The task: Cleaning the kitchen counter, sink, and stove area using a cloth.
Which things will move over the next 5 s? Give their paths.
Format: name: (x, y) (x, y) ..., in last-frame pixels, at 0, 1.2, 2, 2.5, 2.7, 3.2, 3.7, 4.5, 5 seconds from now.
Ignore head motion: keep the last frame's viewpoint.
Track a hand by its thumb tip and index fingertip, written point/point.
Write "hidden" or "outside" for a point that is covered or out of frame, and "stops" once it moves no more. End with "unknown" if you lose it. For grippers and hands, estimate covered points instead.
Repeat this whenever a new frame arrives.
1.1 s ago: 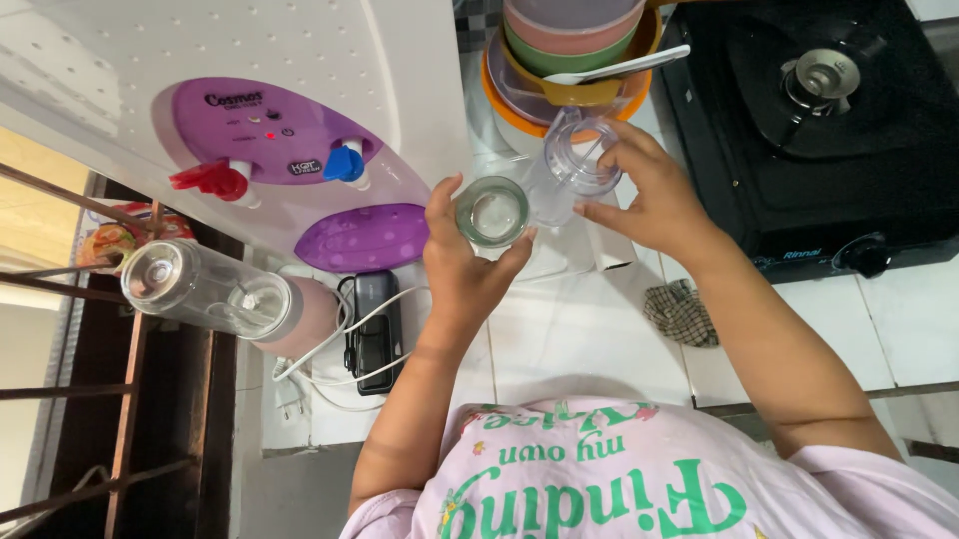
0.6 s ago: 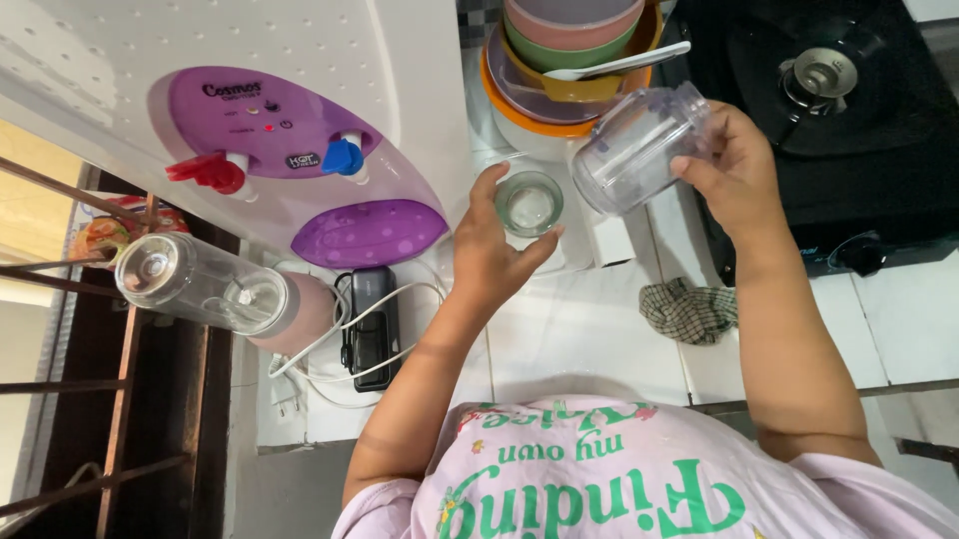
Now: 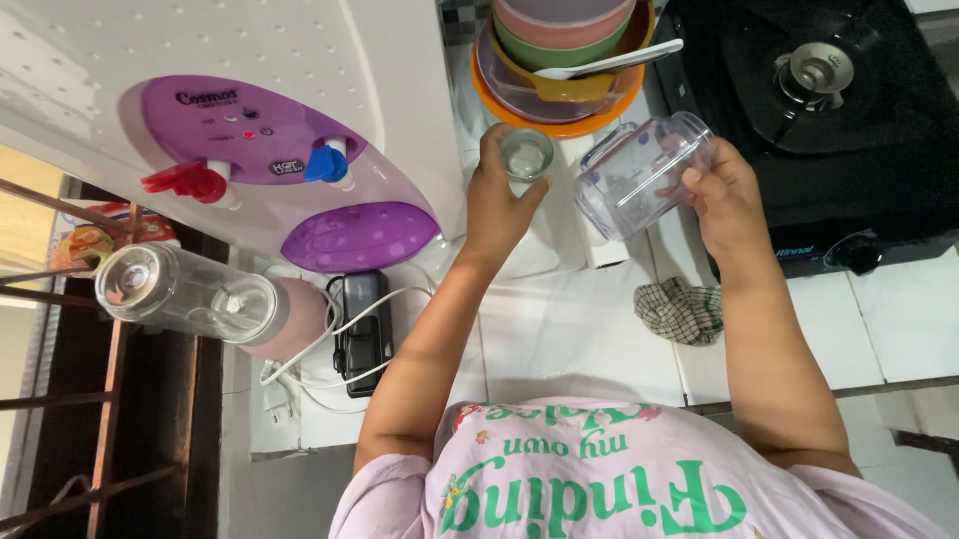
clear plastic mug with handle: (644, 174) (544, 228) stops
green checkered cloth: (680, 311) (680, 311) (680, 311) (680, 311) (680, 311) (680, 311) (681, 308) (537, 319) (582, 329)
left hand: (551, 181)/(508, 125) (562, 268)/(518, 188) (535, 266)/(479, 214) (488, 267)/(480, 243) (486, 265)/(481, 241) (485, 272)/(475, 243) (491, 322)/(476, 296) (516, 346)/(502, 319) (716, 450)/(727, 371)
right hand: (688, 172)/(687, 160) (653, 216)/(615, 204) (570, 317)/(572, 294) (550, 304)/(556, 267) (548, 307)/(554, 270) (569, 332)/(571, 281) (646, 325)/(658, 283) (535, 337)/(538, 283) (927, 499)/outside

